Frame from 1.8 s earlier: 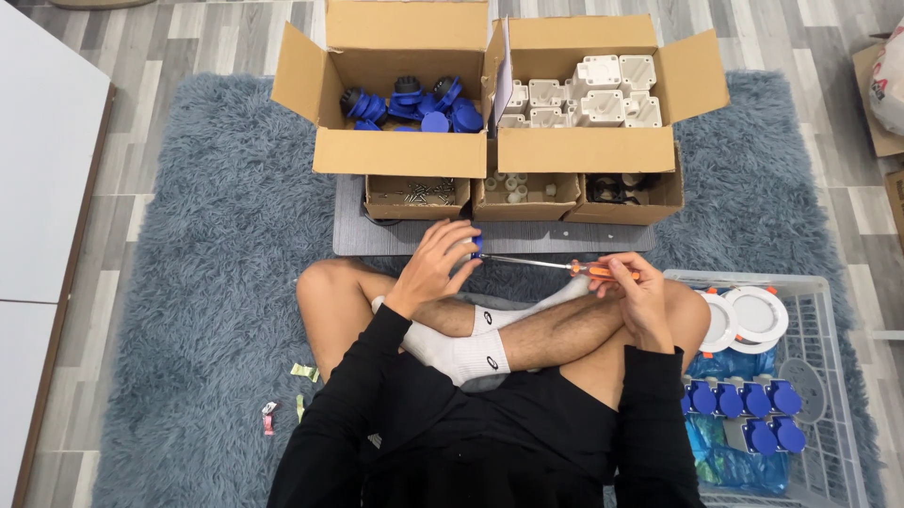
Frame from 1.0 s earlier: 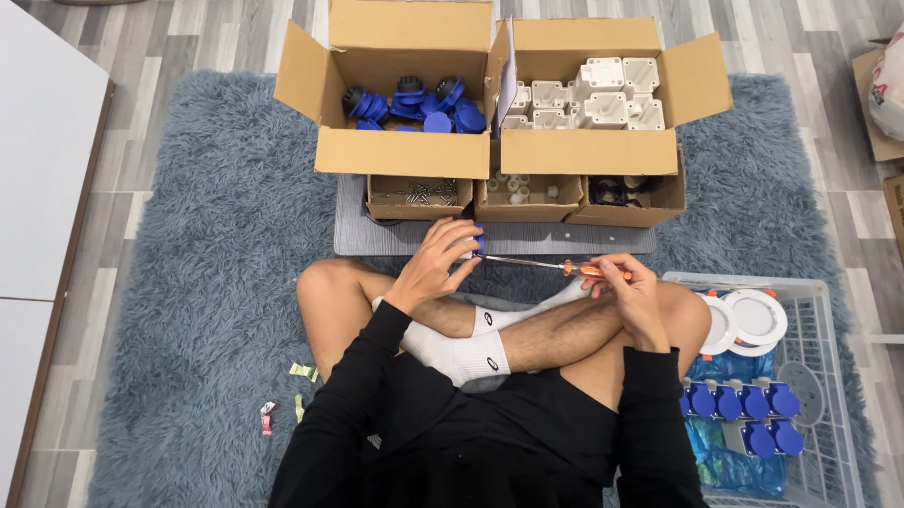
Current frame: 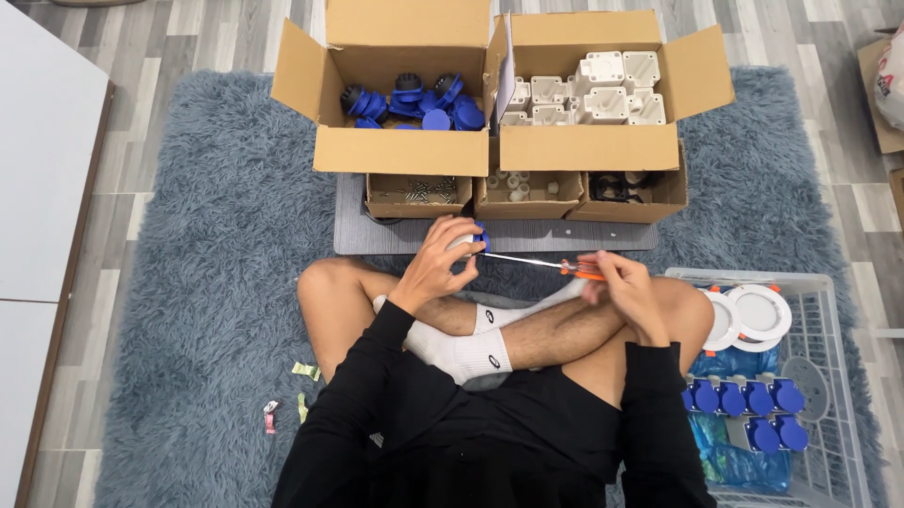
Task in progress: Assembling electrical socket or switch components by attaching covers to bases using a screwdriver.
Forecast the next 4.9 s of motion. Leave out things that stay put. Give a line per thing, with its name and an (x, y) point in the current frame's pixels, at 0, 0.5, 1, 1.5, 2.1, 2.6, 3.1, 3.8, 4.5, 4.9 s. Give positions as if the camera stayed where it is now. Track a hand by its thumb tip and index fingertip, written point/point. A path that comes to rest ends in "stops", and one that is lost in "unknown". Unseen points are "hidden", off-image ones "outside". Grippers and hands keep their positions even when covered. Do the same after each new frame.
orange-handled screwdriver: (558, 265) (559, 264) (559, 264) (561, 269) (559, 269) (566, 269) (565, 270) (535, 293) (807, 349) (737, 349)
left hand: (475, 254)/(484, 247) (472, 256)/(483, 248) (472, 257)/(482, 249) (473, 258)/(481, 251) (475, 259)/(484, 251) (478, 254)/(483, 247) (482, 249)/(486, 246) (423, 189)/(422, 189) (213, 326)/(214, 345) (227, 326)/(222, 327)
right hand: (602, 252)/(579, 257) (586, 262)/(576, 257) (582, 270)/(579, 259) (590, 270)/(585, 262) (602, 256)/(582, 260) (604, 259)/(596, 266) (608, 265)/(601, 273) (563, 285)/(559, 290) (856, 389)/(857, 387) (781, 384)/(780, 368)

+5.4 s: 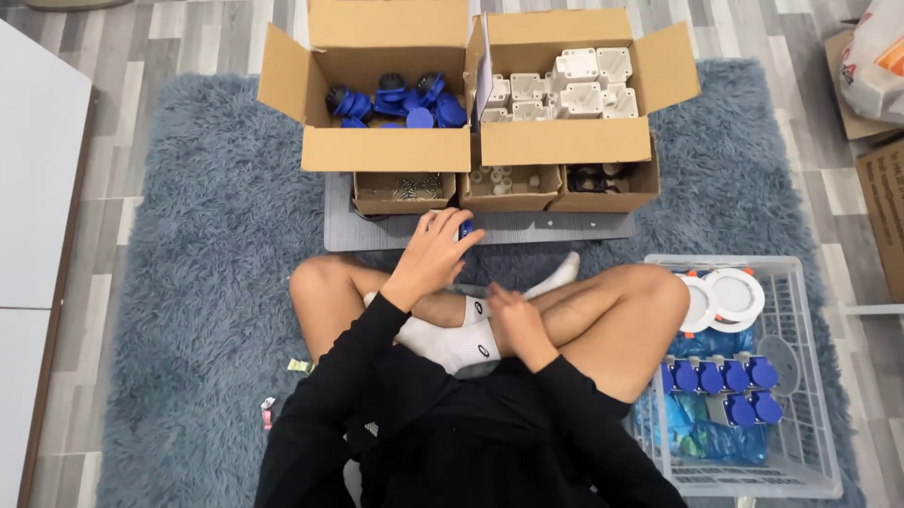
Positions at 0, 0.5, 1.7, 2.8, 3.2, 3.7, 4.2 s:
orange-handled screwdriver: (584, 309) (482, 293) hidden (484, 306) (484, 306) (483, 302) (498, 300)
blue socket cover with black insert: (465, 229) (464, 231) (482, 321) (447, 306) (431, 301) (431, 303) (426, 308)
left hand: (458, 260)/(481, 232) (449, 257)/(469, 238) (495, 345)/(487, 319) (462, 320)/(436, 297) (424, 300)/(433, 282) (414, 296)/(435, 273) (421, 300)/(432, 291)
right hand: (493, 312)/(488, 304) (470, 329)/(470, 318) (505, 304)/(492, 292) (648, 188)/(641, 191) (652, 179)/(654, 171) (478, 320)/(492, 296) (505, 304)/(506, 302)

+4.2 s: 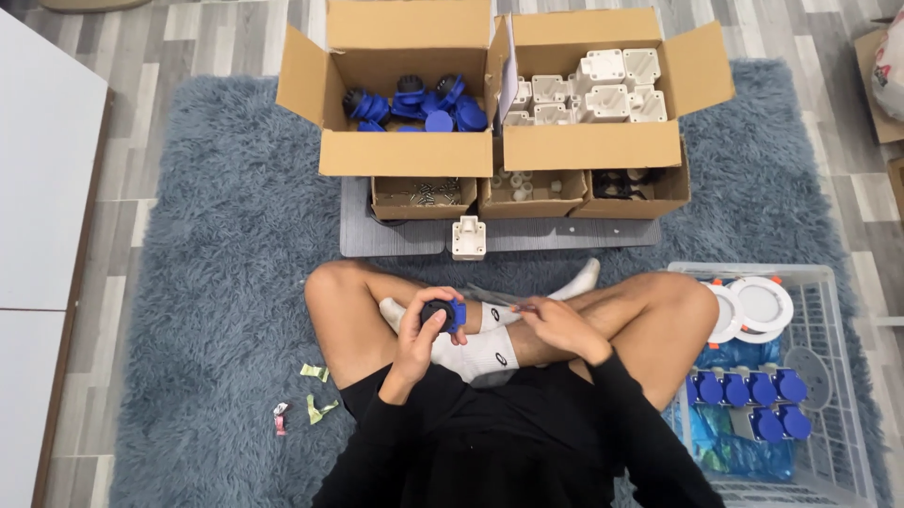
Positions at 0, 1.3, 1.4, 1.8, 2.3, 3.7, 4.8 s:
orange-handled screwdriver: (517, 309) (538, 346) (538, 348) (542, 348) (532, 355) (516, 355) (516, 365)
left hand: (439, 309)/(450, 299) (459, 315)/(459, 303) (462, 315)/(459, 304) (464, 317)/(464, 311) (461, 312)/(461, 315) (453, 304)/(451, 310) (458, 307)/(453, 313)
right hand: (522, 312)/(522, 309) (557, 366)/(551, 351) (557, 367)/(552, 351) (561, 367)/(559, 349) (549, 374)/(547, 358) (530, 376)/(529, 360) (534, 379)/(520, 380)

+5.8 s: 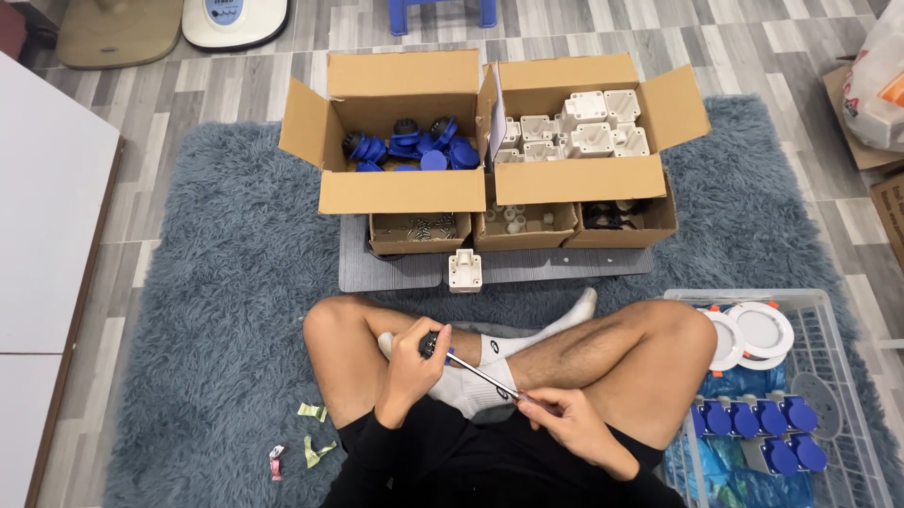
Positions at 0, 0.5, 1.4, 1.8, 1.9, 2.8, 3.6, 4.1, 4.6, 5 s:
orange-handled screwdriver: (508, 391) (505, 387) (508, 391) (510, 389) (509, 397) (501, 384) (499, 323) (490, 327) (499, 327) (499, 327)
blue socket cover with black insert: (434, 346) (430, 343) (433, 347) (436, 346) (440, 345) (426, 344) (441, 353) (460, 358) (477, 359) (493, 377)
left hand: (449, 331)/(445, 340) (447, 330)/(444, 337) (449, 333)/(446, 339) (452, 332)/(449, 342) (455, 331)/(450, 343) (441, 330)/(438, 337) (456, 347)/(454, 344) (482, 374)/(476, 341) (463, 341)/(490, 346) (472, 354)/(498, 366)
right hand: (523, 408)/(513, 405) (522, 408)/(514, 401) (528, 415)/(522, 402) (527, 412)/(527, 396) (527, 414)/(514, 418) (519, 403)/(515, 393) (505, 345)/(508, 320) (493, 358)/(495, 332) (486, 394)/(483, 335) (485, 403)/(490, 346)

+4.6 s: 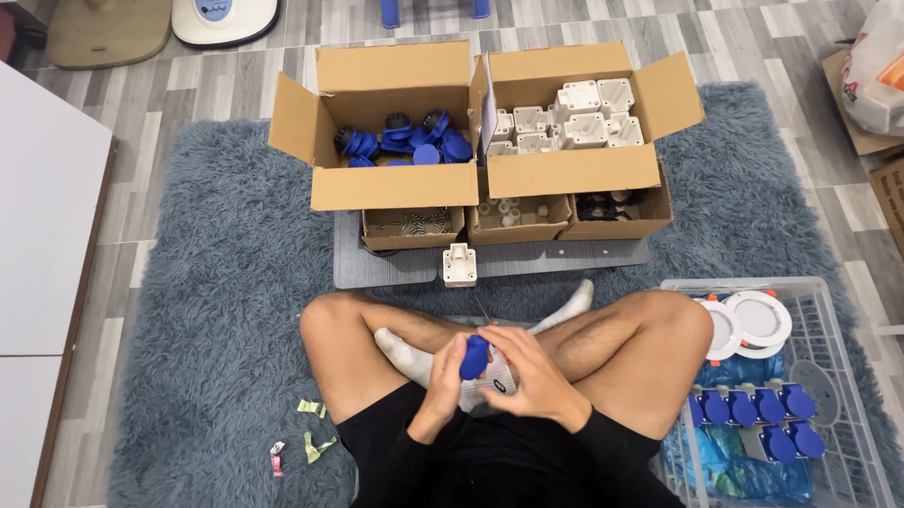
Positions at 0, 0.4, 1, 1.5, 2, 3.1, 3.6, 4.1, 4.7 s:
blue socket cover with black insert: (473, 357) (489, 375) (491, 375) (488, 377) (490, 377) (491, 366) (493, 362) (491, 366) (502, 380)
left hand: (460, 340)/(486, 344) (468, 352)/(495, 363) (470, 351)/(501, 376) (475, 350)/(501, 375) (473, 361)/(504, 351) (500, 397)/(502, 340) (499, 389)/(493, 339) (492, 376)/(501, 339) (488, 366)/(511, 354)
right hand: (482, 392)/(479, 332) (482, 401)/(486, 344) (526, 349)/(504, 354) (511, 407)/(499, 365) (487, 398)/(493, 350) (506, 386)/(509, 354) (514, 371)/(512, 334) (507, 383)/(504, 359) (489, 400)/(494, 349)

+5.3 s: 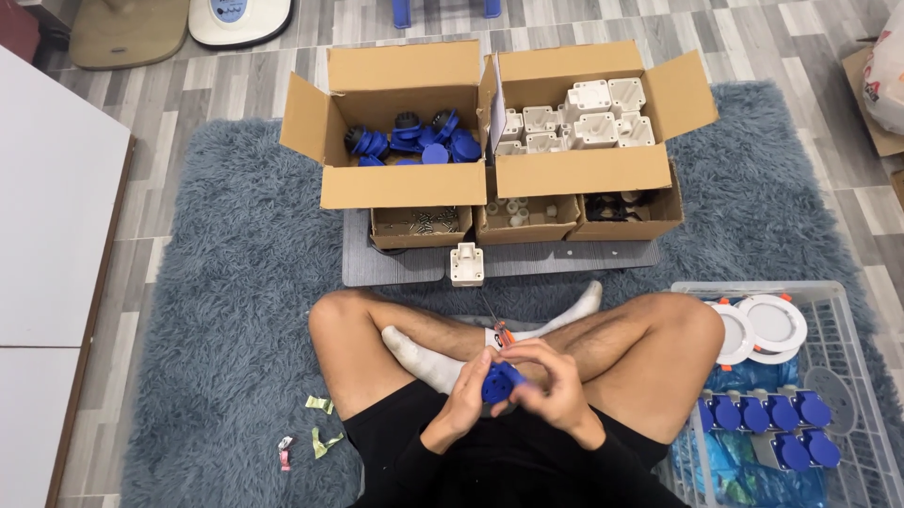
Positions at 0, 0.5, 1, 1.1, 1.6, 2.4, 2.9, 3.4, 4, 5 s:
blue socket cover with black insert: (500, 381) (497, 377) (504, 367) (505, 366) (393, 152) hidden hidden hidden hidden hidden
white socket base: (466, 264) (466, 264) (466, 264) (466, 264) (466, 264) (466, 264) (466, 264) (491, 271) stops
left hand: (486, 353)/(507, 371) (483, 359)/(505, 354) (508, 378)/(511, 343) (508, 369)/(512, 342) (409, 162)/(400, 131) (477, 262)/(440, 223) (492, 262)/(450, 222) (498, 268)/(469, 231) (504, 274)/(481, 236) (504, 277)/(483, 241)
right hand: (511, 397)/(502, 355) (487, 396)/(494, 349) (501, 386)/(503, 345) (497, 378)/(507, 340) (571, 348)/(598, 324) (546, 272)/(559, 254) (547, 250)/(554, 225) (544, 257)/(537, 255) (484, 242)/(478, 240) (488, 249)/(482, 247)

